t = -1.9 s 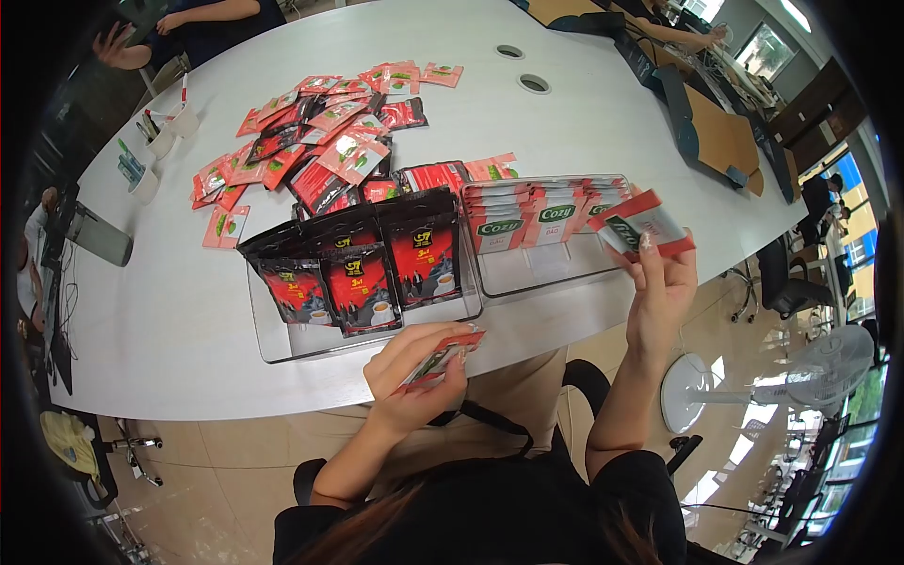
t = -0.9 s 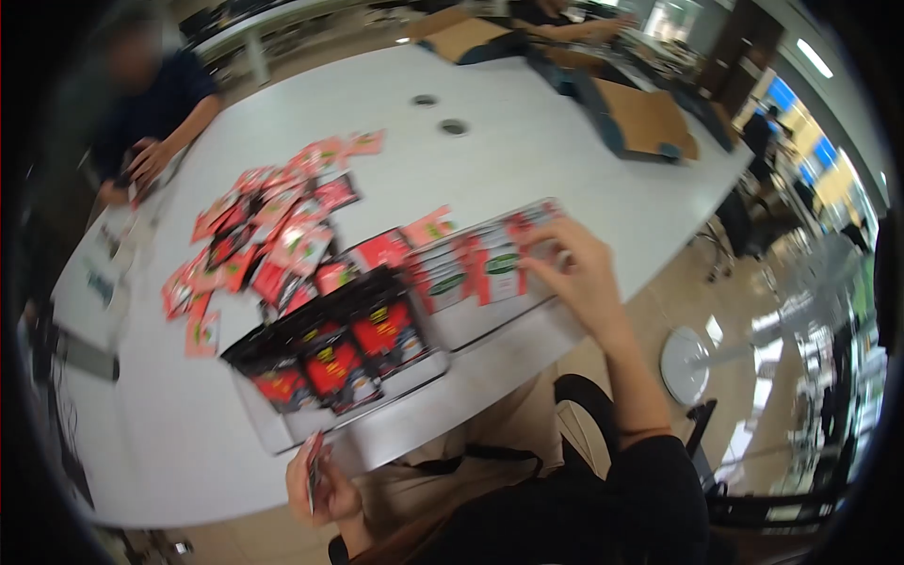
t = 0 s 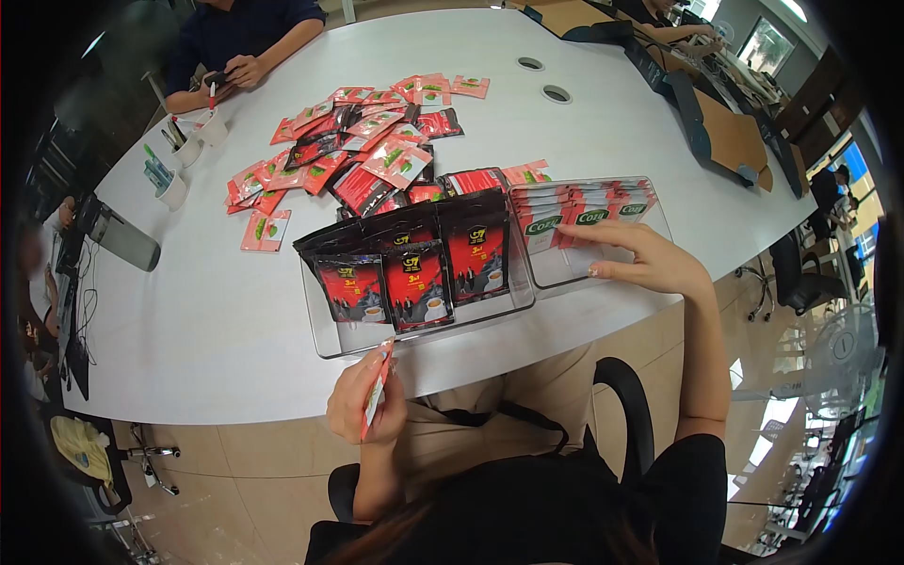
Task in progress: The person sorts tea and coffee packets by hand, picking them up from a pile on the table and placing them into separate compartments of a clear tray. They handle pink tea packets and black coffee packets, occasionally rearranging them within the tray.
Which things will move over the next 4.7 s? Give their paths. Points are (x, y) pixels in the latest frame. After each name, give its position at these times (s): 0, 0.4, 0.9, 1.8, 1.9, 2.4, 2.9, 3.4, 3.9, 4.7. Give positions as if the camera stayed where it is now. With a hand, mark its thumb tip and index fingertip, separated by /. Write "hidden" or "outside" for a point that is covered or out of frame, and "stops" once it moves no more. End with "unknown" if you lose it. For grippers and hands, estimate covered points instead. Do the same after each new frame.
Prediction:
pink Cozy tea packet: (377, 388) (373, 384) (539, 358) (629, 220) stops
left hand: (384, 361)/(370, 355) (384, 362)/(370, 356) (548, 383)/(538, 347) outside outside (504, 355)/(522, 321) (504, 337)/(523, 311) (507, 344)/(526, 319) (275, 209)/(289, 175) (326, 138)/(335, 106)
right hand: (593, 276)/(567, 227) (592, 282)/(561, 238) (574, 330)/(565, 302) (650, 229)/(649, 214) (643, 222)/(647, 211) (616, 232)/(627, 227) (609, 243)/(618, 237) (569, 270)/(572, 281) stops

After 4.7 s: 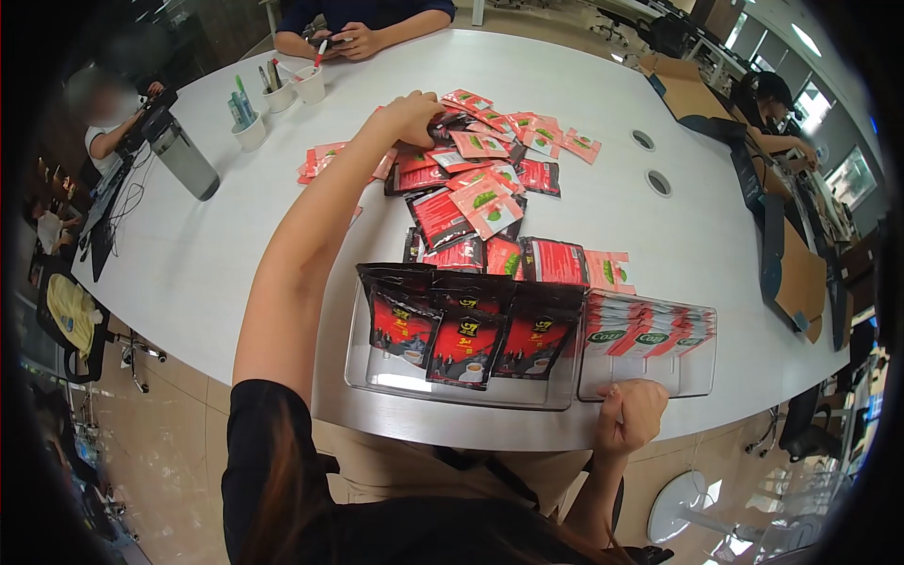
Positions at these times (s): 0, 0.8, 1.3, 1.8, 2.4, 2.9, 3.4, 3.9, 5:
black G7 coffee packet: hidden (473, 132) (494, 140) (440, 92) (292, 307) (468, 339) (479, 320) (396, 347) (396, 347)
black G7 coffee packet: hidden hidden hidden (468, 99) (330, 407) (360, 425) (309, 366) (310, 359) (328, 381)
black G7 coffee packet: hidden hidden hidden hidden (217, 365) (280, 407) (251, 366) (255, 352) (281, 384)
left hand: (423, 144)/(443, 114) (470, 140)/(470, 127) (492, 157)/(489, 127) (449, 113)/(448, 98) (232, 385)/(252, 338) (289, 418)/(292, 352) (253, 367)/(264, 320) (254, 356)/(273, 311) (263, 397)/(286, 338)
right hand: (612, 384)/(608, 392) (613, 384)/(607, 391) (614, 382)/(608, 391) (617, 384)/(610, 394) (500, 452)/(507, 427) (458, 376)/(499, 354) (467, 348)/(495, 314) (383, 396)/(395, 374) (371, 393)/(371, 373)

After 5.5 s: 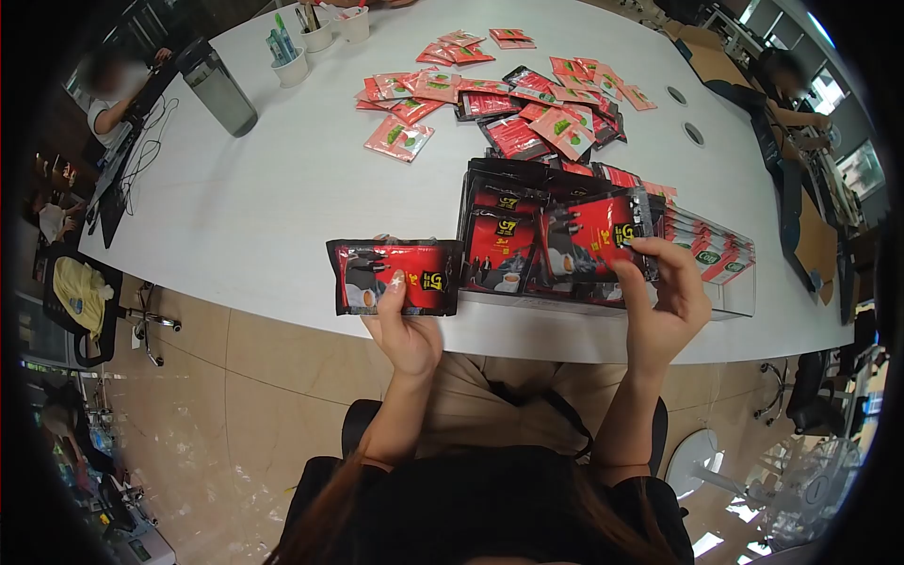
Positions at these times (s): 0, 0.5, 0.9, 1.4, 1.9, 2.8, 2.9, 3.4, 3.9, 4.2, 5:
black G7 coffee packet: (499, 251) (499, 251) (499, 251) (499, 251) (499, 251) (512, 230) (511, 228) (505, 242) (511, 257) stops
black G7 coffee packet: (596, 236) (564, 257) (569, 254) (569, 254) (569, 254) (566, 233) (564, 232) (564, 246) (565, 262) stops
black G7 coffee packet: (394, 277) (403, 284) (407, 280) (631, 268) (619, 256) (626, 241) (625, 240) (624, 246) (621, 271) stops
left hand: (384, 282)/(369, 241) (388, 274)/(368, 236) (407, 274)/(388, 244) (488, 332)/(455, 286) outside (490, 250)/(556, 143) (490, 243)/(552, 142) (512, 256)/(547, 150) (516, 296)/(463, 200) (527, 296)/(469, 204) (567, 138)/(590, 123)
right hand: (622, 264)/(642, 241) (579, 250)/(591, 223) (520, 303)/(540, 270) (664, 273)/(679, 251) (574, 312)/(593, 275) (558, 336)/(572, 275) (557, 335)/(571, 269) (590, 324)/(606, 276) unknown

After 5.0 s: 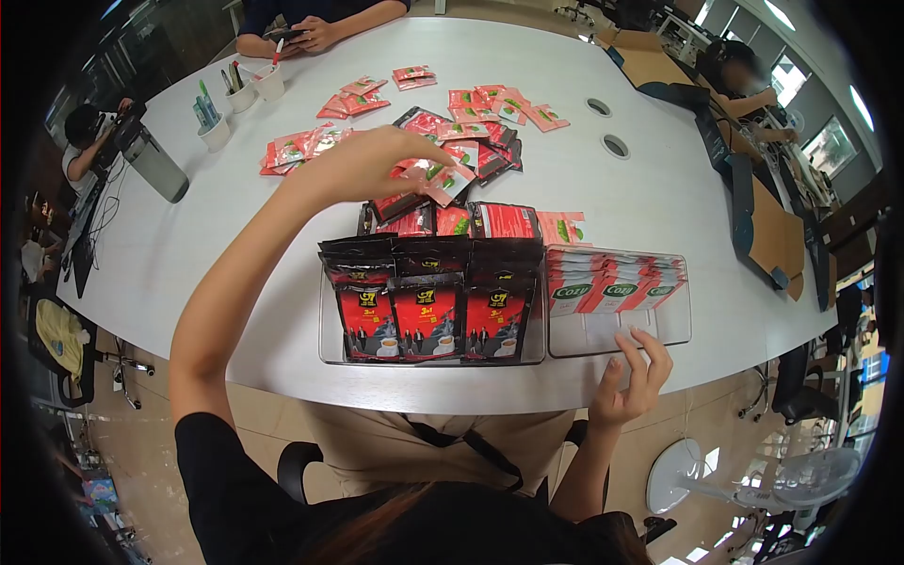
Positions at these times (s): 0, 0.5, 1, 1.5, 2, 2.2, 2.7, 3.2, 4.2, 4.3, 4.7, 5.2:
pink Cozy tea packet: (442, 178) (464, 128) (477, 135) (473, 152) (459, 118) (450, 103) (421, 98) (402, 383) (575, 311) (575, 313) (564, 310) (571, 300)
pink Cozy tea packet: hidden hidden hidden hidden (465, 82) (443, 63) (414, 63) (369, 362) (473, 388) (474, 390) (475, 390) (479, 398)
pink Cozy tea packet: hidden hidden hidden hidden (445, 77) (412, 63) (381, 67) (326, 373) (450, 390) (452, 392) (456, 389) (459, 395)
pink Cozy tea packet: hidden hidden hidden hidden (429, 147) (420, 156) (396, 179) stops
left hand: (420, 187)/(447, 165) (461, 126)/(470, 115) (462, 145)/(470, 132) (456, 165)/(470, 145) (449, 102)/(442, 109) (429, 90)/(428, 101) (393, 83)/(399, 93) (340, 374)/(344, 331) (451, 387)/(476, 365) (452, 388)/(477, 367) (457, 385)/(480, 371) (459, 387)/(481, 374)
right hand: (615, 352)/(622, 336) (631, 368)/(628, 348) (634, 366)/(629, 348) (633, 363)/(630, 346) (633, 365)/(629, 350) (633, 361)/(629, 347) (632, 359)/(629, 348) (551, 422)/(584, 397) (594, 318)/(606, 296) (604, 313)/(618, 298) (554, 356)/(566, 346) (554, 347)/(564, 325)

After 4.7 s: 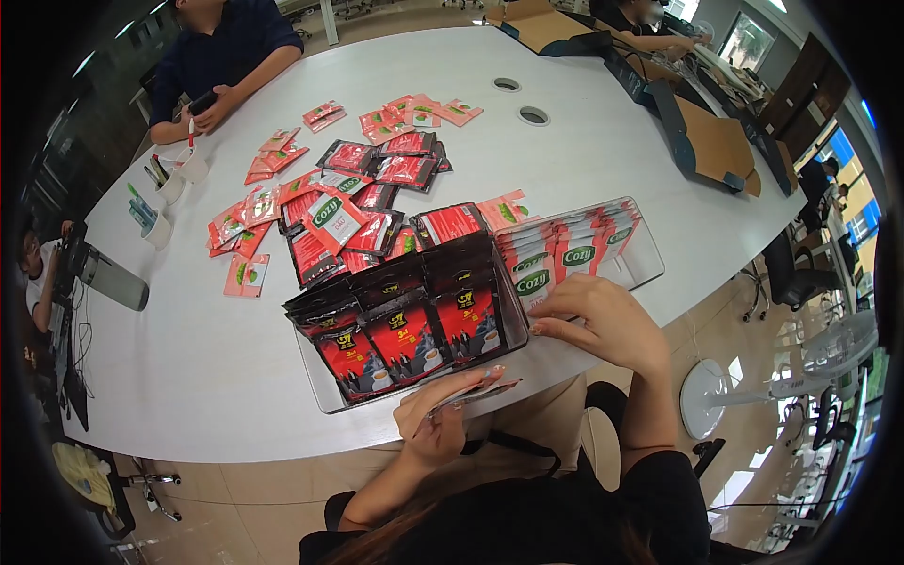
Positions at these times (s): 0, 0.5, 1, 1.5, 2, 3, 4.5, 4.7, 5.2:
pink Cozy tea packet: (473, 390) (480, 397) (499, 387) (582, 299) (609, 253) (578, 260) stops
pink Cozy tea packet: (455, 395) (461, 401) (463, 398) (460, 393) (463, 394) (470, 397) (471, 396) (472, 395) (489, 386)
left hand: (454, 391)/(471, 371) (458, 393)/(474, 373) (465, 390)/(473, 369) (469, 384)/(479, 367) (470, 386)/(482, 371) (476, 389)/(489, 373) (477, 389)/(489, 373) (480, 389)/(490, 372) (495, 396)/(493, 364)
right hand: (535, 332)/(544, 319) (533, 325)/(536, 300) (510, 395)/(514, 364) (594, 303)/(599, 275) (608, 275)/(607, 243) (567, 345)/(549, 289) (579, 330)/(556, 274) (580, 331)/(558, 271) (517, 396)/(507, 352)

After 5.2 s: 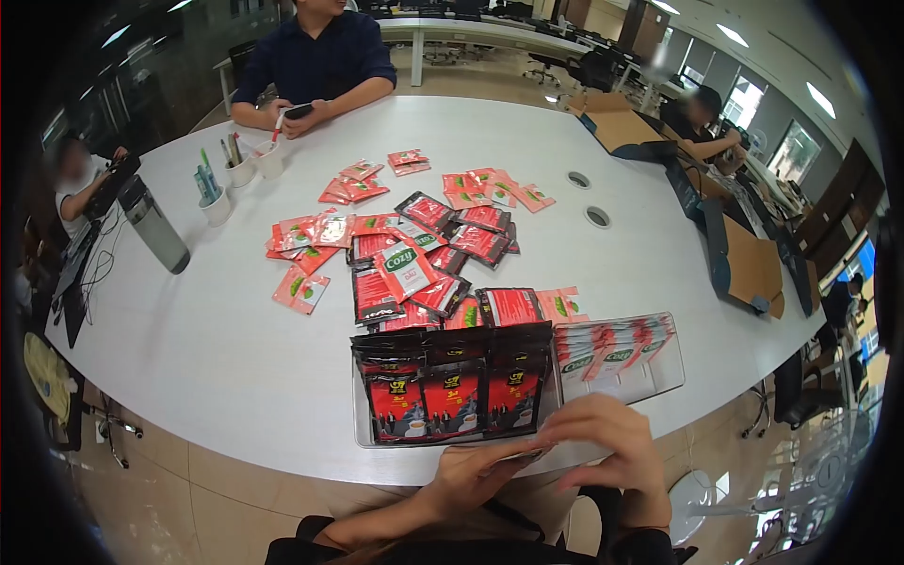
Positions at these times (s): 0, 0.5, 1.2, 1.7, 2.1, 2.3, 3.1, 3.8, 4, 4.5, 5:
pink Cozy tea packet: (517, 455) (636, 411) (652, 357) (661, 358) stops
left hand: (521, 465)/(530, 437) (534, 467)/(542, 446) (532, 464)/(544, 453) (528, 462)/(539, 457) (525, 459)/(533, 456) (525, 460)/(532, 456) (524, 460)/(536, 440) (524, 448)/(532, 413) (530, 448)/(538, 415) (528, 453)/(535, 420) (529, 457)/(535, 421)
right hand: (550, 467)/(554, 430) (656, 407)/(660, 395) (675, 359)/(678, 345) (626, 396)/(626, 379) (628, 391)/(624, 380) (629, 390)/(628, 380) (534, 433)/(556, 419) (540, 431)/(557, 422) (541, 431)/(558, 422) (547, 426)/(561, 420) (548, 425)/(562, 420)

